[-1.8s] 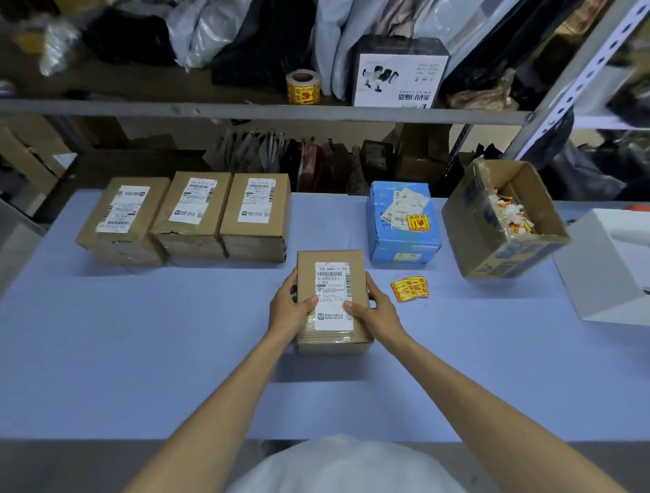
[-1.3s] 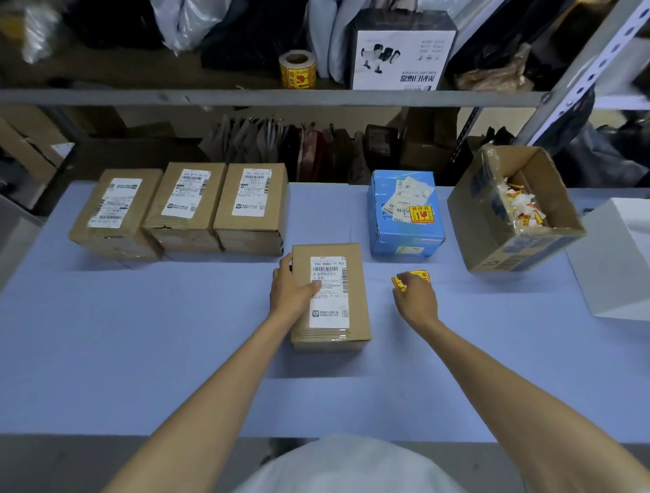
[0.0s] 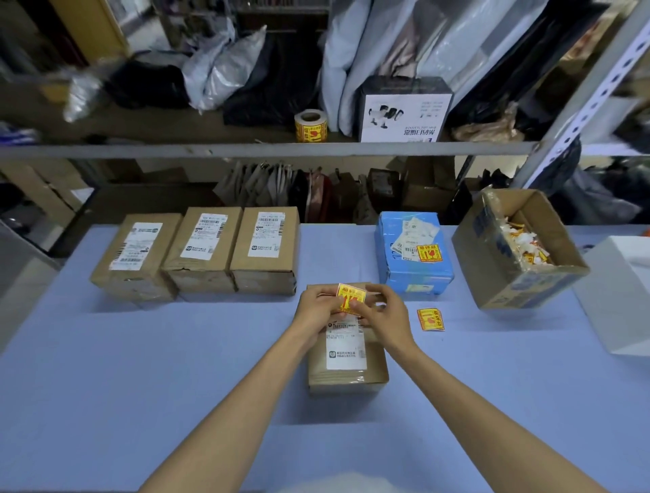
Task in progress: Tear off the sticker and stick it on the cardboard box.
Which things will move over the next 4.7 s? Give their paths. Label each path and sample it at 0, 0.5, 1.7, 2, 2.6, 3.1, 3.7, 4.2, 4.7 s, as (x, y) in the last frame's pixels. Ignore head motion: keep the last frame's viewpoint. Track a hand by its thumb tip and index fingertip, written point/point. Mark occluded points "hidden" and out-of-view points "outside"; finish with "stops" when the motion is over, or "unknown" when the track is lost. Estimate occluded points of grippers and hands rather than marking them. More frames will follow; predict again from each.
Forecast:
yellow and red fragile sticker: (350, 296) (351, 304) (347, 308) (340, 309) (341, 303) (343, 302) (348, 300) (347, 300) (347, 291)
left hand: (341, 300)/(344, 295) (338, 300)/(338, 298) (334, 312)/(337, 313) (335, 308)/(338, 312) (338, 300)/(342, 304) (340, 298)/(342, 303) (341, 297)/(343, 299) (339, 296)/(341, 299) (345, 282)/(341, 294)
right hand: (351, 301)/(363, 288) (354, 301)/(356, 298) (353, 304)/(357, 289) (339, 303)/(341, 306) (342, 297)/(346, 301) (344, 298)/(346, 302) (345, 298)/(345, 298) (340, 294)/(344, 297) (344, 289)/(343, 297)

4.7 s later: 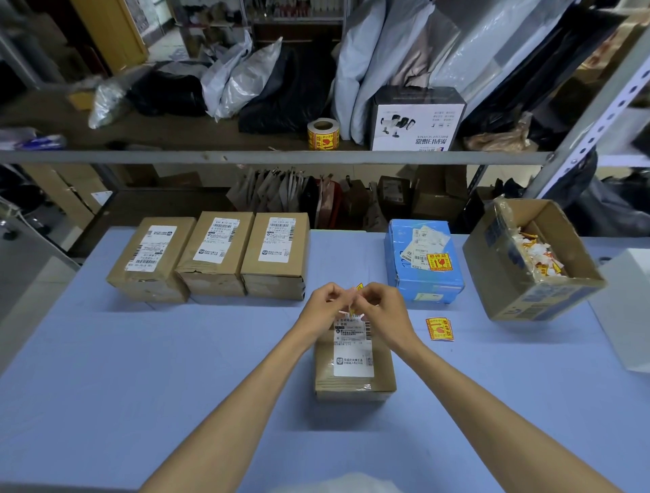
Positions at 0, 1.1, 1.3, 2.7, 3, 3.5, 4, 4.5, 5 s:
left hand: (354, 289)/(349, 300) (344, 289)/(342, 296) (343, 287)/(340, 293) (329, 272)/(329, 291) (322, 278)/(330, 282) (317, 295)/(330, 278) (349, 308)/(348, 292) (346, 295)/(344, 297) (348, 293)/(346, 297)
right hand: (353, 296)/(351, 304) (359, 296)/(352, 299) (358, 293)/(349, 299) (363, 298)/(362, 302) (366, 298)/(364, 303) (367, 298)/(363, 301) (367, 299)/(362, 301) (374, 284)/(362, 300) (371, 297)/(370, 300)

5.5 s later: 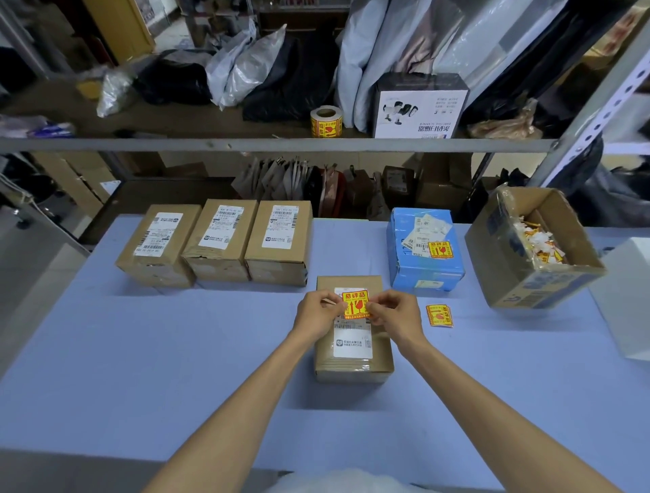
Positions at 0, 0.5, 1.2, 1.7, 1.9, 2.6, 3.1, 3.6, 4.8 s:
yellow and red fragile sticker: (355, 304) (361, 330) (365, 334) stops
left hand: (347, 303)/(344, 305) (350, 330)/(342, 319) (355, 334)/(336, 314) (356, 336)/(342, 328) (365, 336)/(364, 332) (357, 335)/(357, 330) (362, 345)/(357, 331) (361, 340)/(357, 338) (369, 271)/(369, 265)
right hand: (368, 304)/(369, 305) (374, 329)/(385, 318) (381, 337)/(386, 331) (375, 331)/(385, 328) (374, 331)/(372, 326) (380, 326)/(372, 322) (367, 338)/(365, 326) (384, 331)/(368, 334) (370, 267)/(370, 274)

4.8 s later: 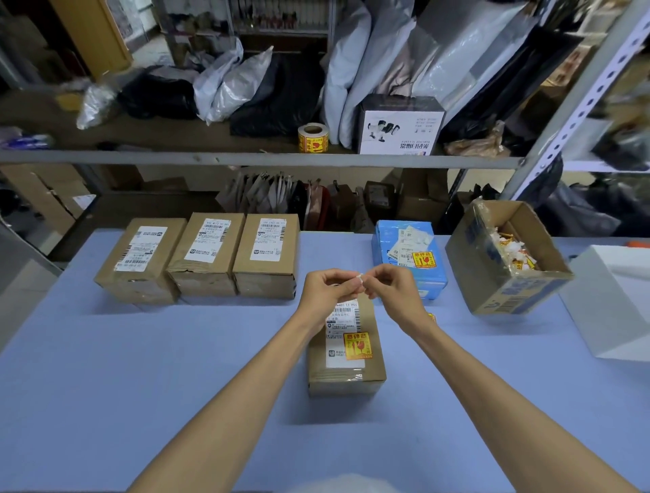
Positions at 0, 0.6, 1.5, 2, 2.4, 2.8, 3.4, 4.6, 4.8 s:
cardboard box with white shipping label: (345, 338) (345, 338) (345, 338) (345, 338) (345, 338) (345, 338) (344, 337) (345, 262) (345, 249)
left hand: (361, 280)/(360, 275) (369, 263)/(368, 264) (427, 266)/(425, 264) (512, 248)/(514, 241) (515, 230)/(508, 222) (447, 248)/(438, 240) (332, 331)/(304, 316) (333, 269)/(324, 255) (334, 259)/(326, 245)
right hand: (361, 277)/(362, 283) (369, 271)/(369, 264) (431, 268)/(425, 264) (535, 248)/(537, 239) (541, 232)/(535, 222) (462, 244)/(457, 240) (364, 318)/(370, 302) (359, 270)/(364, 257) (357, 259)/(361, 246)

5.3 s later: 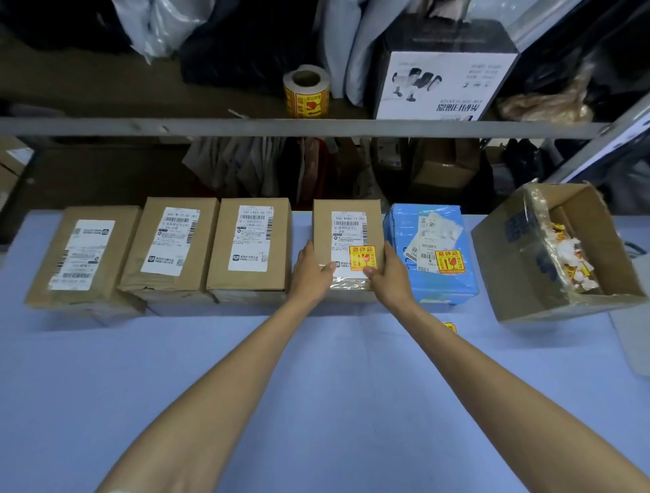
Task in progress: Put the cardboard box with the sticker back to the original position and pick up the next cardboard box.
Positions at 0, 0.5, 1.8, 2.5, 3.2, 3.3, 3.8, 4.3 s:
cardboard box with white shipping label: (250, 248) (254, 250) (277, 369) (352, 374) (354, 378) stops
left hand: (336, 264)/(322, 242) (247, 263)/(228, 239) (261, 387)/(235, 357) (342, 392)/(316, 357) (341, 391)/(313, 348) (340, 392)/(312, 349) (340, 397)/(309, 353) (342, 398)/(311, 355)
right hand: (366, 267)/(371, 248) (287, 265)/(296, 240) (295, 387)/(305, 350) (368, 393)/(393, 349) (369, 395)/(396, 349) (368, 396)/(396, 351) (370, 401)/(394, 357) (389, 380)/(395, 359)

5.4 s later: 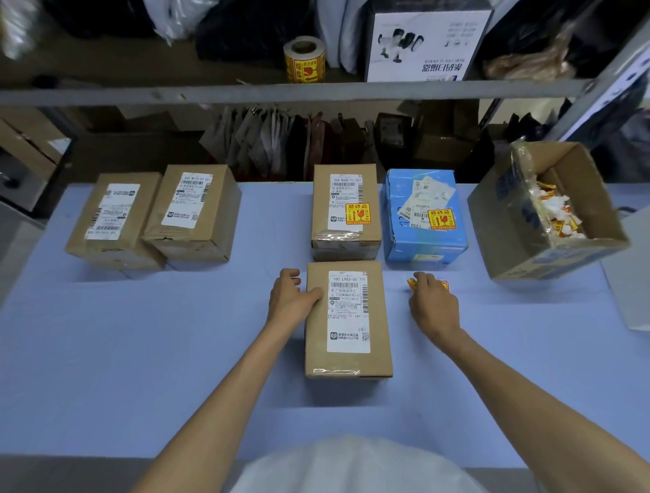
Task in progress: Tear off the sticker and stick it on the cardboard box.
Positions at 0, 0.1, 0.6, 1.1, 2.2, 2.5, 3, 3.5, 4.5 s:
yellow and red fragile sticker: (427, 285) (416, 274) (354, 266) (349, 285) (353, 307) (351, 305) (347, 299) (340, 297) (342, 298)
left hand: (319, 287)/(299, 271) (315, 282)/(300, 264) (344, 267)/(348, 266) (341, 278)/(340, 273) (330, 302)/(333, 306) (329, 306)/(332, 309) (330, 297)/(333, 301) (336, 294)/(338, 296) (337, 290)/(340, 293)
right hand: (418, 289)/(419, 276) (413, 276)/(419, 264) (350, 279)/(366, 251) (359, 286)/(364, 288) (360, 294)/(361, 296) (358, 290)/(356, 289) (359, 285)/(365, 274) (345, 292)/(343, 295) (344, 290)/(338, 295)

